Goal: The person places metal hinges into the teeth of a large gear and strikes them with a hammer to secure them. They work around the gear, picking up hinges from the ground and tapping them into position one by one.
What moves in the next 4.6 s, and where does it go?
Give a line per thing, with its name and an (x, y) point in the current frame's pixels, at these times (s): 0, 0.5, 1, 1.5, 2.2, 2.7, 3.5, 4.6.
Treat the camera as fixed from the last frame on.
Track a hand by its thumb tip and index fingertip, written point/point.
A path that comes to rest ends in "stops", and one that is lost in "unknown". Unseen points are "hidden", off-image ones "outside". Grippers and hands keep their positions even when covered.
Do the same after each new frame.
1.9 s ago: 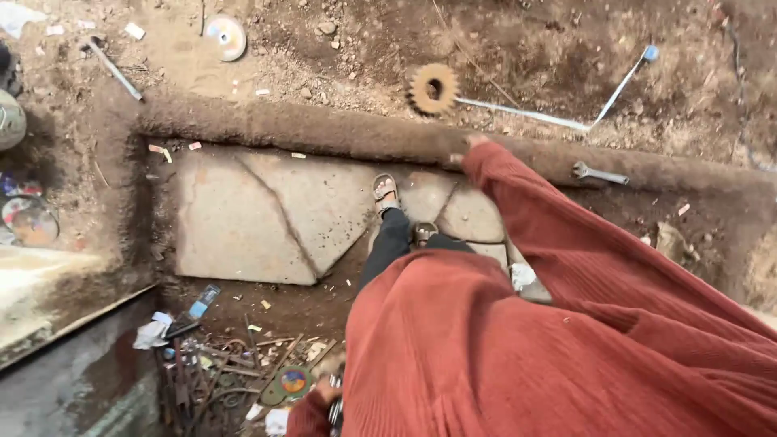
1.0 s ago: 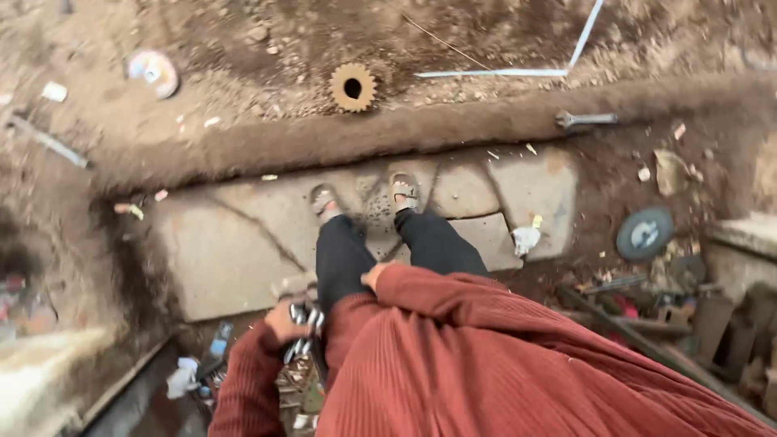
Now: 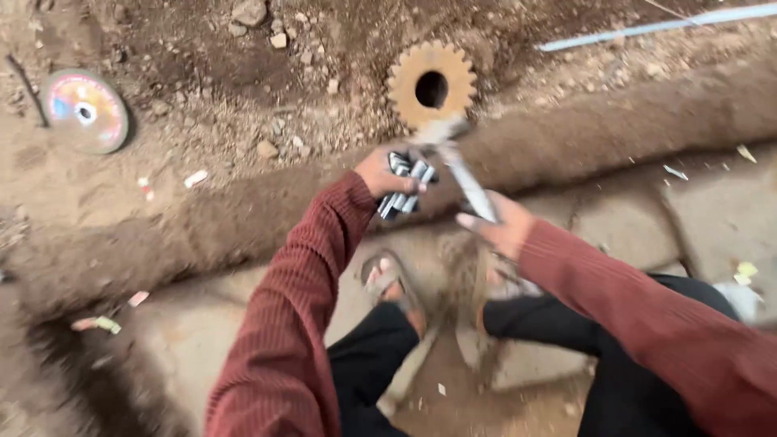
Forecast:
metal-handled hammer: (469, 185) (569, 119) (543, 70) (516, 110) (527, 102) (500, 82) (543, 50) (526, 137)
bunch of metal hinges: (404, 186) (355, 124) (352, 110) stops
slotted metal hinge: hidden hidden (355, 79) (426, 60) (446, 46) (449, 52) (446, 54) (413, 13)
left hand: (416, 183)/(417, 163) (361, 128)/(357, 102) (369, 62)/(379, 70) (432, 66)/(435, 25) (446, 63)/(428, 30) (443, 69)/(432, 44) (439, 73)/(430, 50) (404, 24)/(387, 0)
right hand: (459, 221)/(466, 210) (553, 119)/(554, 125) (519, 83)/(538, 73) (502, 119)/(517, 111) (505, 106)/(523, 103) (491, 82)/(511, 62) (523, 70)/(538, 61) (517, 144)/(533, 140)

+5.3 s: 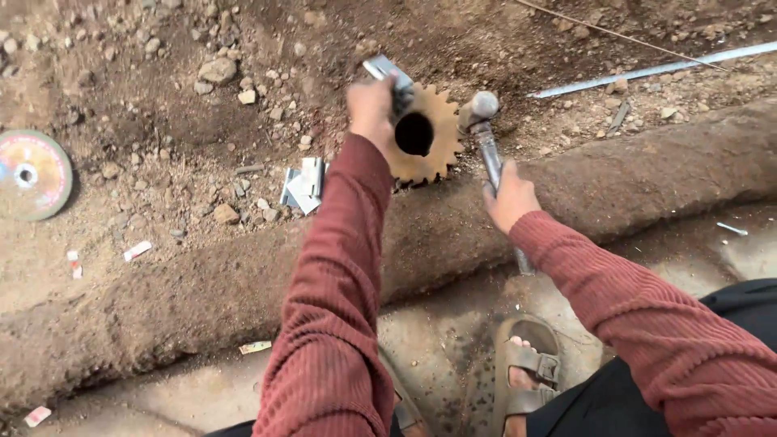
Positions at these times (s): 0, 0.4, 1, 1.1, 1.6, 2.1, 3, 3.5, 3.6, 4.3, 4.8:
metal-handled hammer: (497, 176) (496, 170) (482, 127) (483, 116) (506, 72) (535, 69) (472, 123) (481, 159) (481, 159) (485, 148) (528, 90)
slotted metal hinge: (387, 74) (414, 90) (422, 89) (419, 96) (418, 95) (420, 93) (421, 92) (422, 83) (421, 77) (419, 88) (417, 89)
left hand: (390, 71)/(392, 74) (419, 99)/(393, 97) (414, 113)/(404, 77) (411, 113)/(401, 80) (411, 112)/(403, 80) (413, 116)/(406, 87) (413, 110)/(408, 80) (418, 104)/(413, 63) (422, 96)/(413, 67) (410, 104)/(409, 71) (414, 110)/(401, 77)
right hand: (487, 183)/(506, 167) (489, 182)/(502, 175) (470, 133)/(483, 142) (474, 120)/(482, 128) (491, 89)/(501, 101) (516, 86)/(534, 83) (479, 116)/(490, 107) (473, 163)/(483, 168) (470, 163)/(482, 169) (474, 153)/(484, 157) (496, 103)/(505, 77)

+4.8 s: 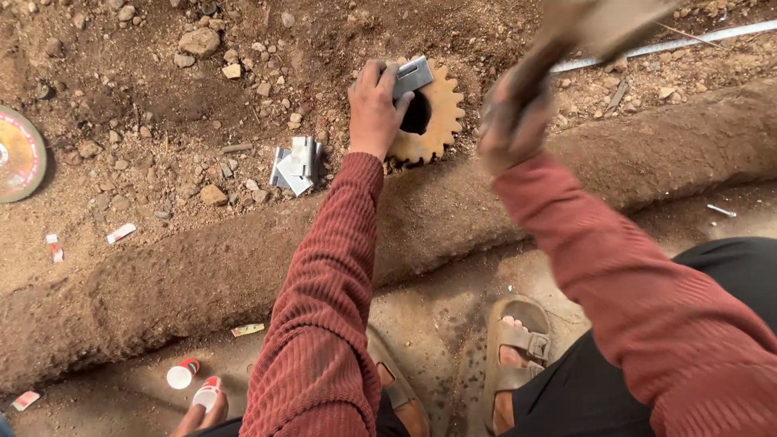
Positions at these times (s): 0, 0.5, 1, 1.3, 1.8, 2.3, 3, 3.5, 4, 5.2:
metal-handled hammer: (528, 79) (488, 103) (496, 155) (494, 154) (482, 147) (451, 103) (517, 43) (492, 80) (478, 151) (566, 45)
slotted metal hinge: (412, 76) (389, 50) (393, 43) (384, 42) (409, 72) (409, 78) (411, 75) (408, 61) (410, 79) (414, 80)
left hand: (408, 98)/(395, 63) (378, 75)/(375, 74) (375, 38)/(375, 25) (370, 46)/(371, 36) (408, 93)/(392, 66) (410, 95)/(394, 68) (411, 94)/(396, 68) (412, 92)/(393, 71) (394, 66)/(424, 44) (408, 103)/(396, 70)
right hand: (494, 92)/(504, 64) (478, 118)/(486, 124) (485, 158)/(503, 162) (481, 158)/(502, 159) (472, 152)/(485, 160) (455, 99)/(461, 105) (490, 54)/(494, 67) (477, 112)/(487, 118) (471, 152)/(481, 159) (510, 67)/(506, 76)

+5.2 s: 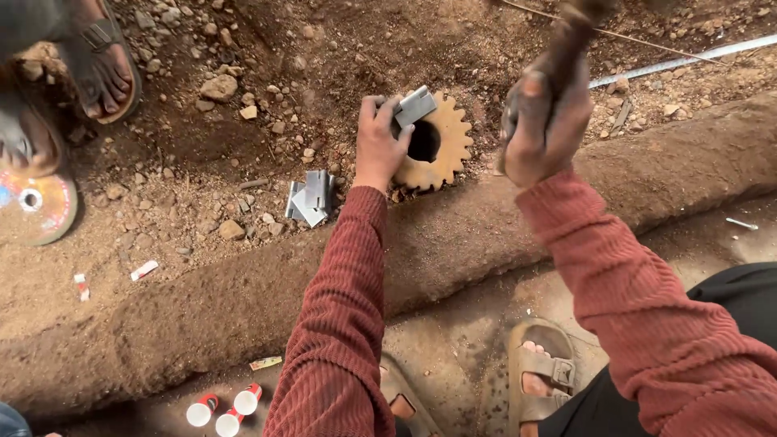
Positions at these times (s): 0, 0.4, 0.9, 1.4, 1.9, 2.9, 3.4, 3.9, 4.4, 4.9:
metal-handled hammer: (552, 67) (501, 99) (490, 110) (494, 140) (501, 178) (513, 231) (513, 231) (516, 203) (529, 163) (488, 155)
slotted metal hinge: (414, 106) (414, 106) (412, 102) (419, 105) (414, 112) (417, 126) (435, 142) (407, 115) (424, 130) (411, 121)
left hand: (409, 128)/(396, 98) (408, 127)/(395, 102) (412, 128)/(399, 101) (415, 123)/(400, 97) (400, 122)/(403, 107) (433, 165)/(435, 112) (449, 165)/(446, 133) (414, 145)/(401, 107) (419, 150)/(399, 129) (410, 148)/(395, 127)
right hand: (501, 89)/(499, 98) (482, 122)/(496, 120) (478, 140)/(493, 151) (476, 150)/(490, 155) (485, 173)/(505, 143) (430, 157)/(439, 117) (464, 163)/(467, 149) (499, 202)/(521, 177) (509, 177)/(507, 148) (479, 169)/(491, 142)

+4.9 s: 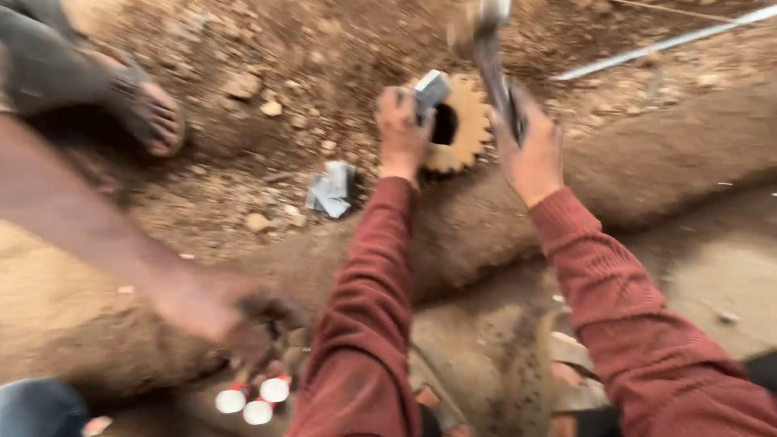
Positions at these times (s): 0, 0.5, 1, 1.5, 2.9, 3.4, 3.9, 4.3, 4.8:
metal-handled hammer: (501, 95) (493, 130) (483, 137) (493, 156) (561, 120) stops
slotted metal hinge: (430, 91) (430, 99) outside outside outside outside outside outside (422, 9)
left hand: (429, 115)/(413, 95) (425, 116)/(412, 86) (423, 112)/(412, 88) (409, 116)/(398, 99) outside outside outside outside (41, 33)/(35, 44)
right hand: (495, 121)/(507, 95) (485, 142)/(506, 118) (478, 151)/(495, 142) (476, 159)/(494, 151) (402, 92)/(408, 87) outside outside outside (422, 6)/outside

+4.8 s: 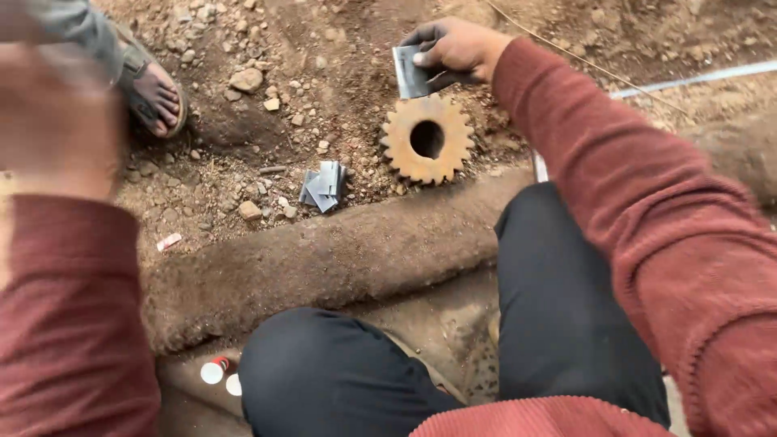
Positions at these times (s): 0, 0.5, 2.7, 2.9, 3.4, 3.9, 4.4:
metal-handled hammer: (540, 164) (540, 164) (539, 149) (551, 168) (560, 214) stops
slotted metal hinge: (412, 70) (451, 102) (437, 220) (437, 220) (459, 209) (544, 121) (550, 147)
left hand: (74, 62)/(66, 68) (427, 112)/(451, 75) (420, 123)/(412, 128) (421, 139)/(412, 138) (465, 219)/(450, 198) (544, 152)/(552, 86) (548, 162)/(561, 117)
right hand: (413, 58)/(399, 47) (444, 90)/(443, 70) (527, 151)/(534, 165) (537, 180)/(544, 181) (594, 173)/(621, 174) (530, 175)/(515, 116) (522, 143)/(526, 121)

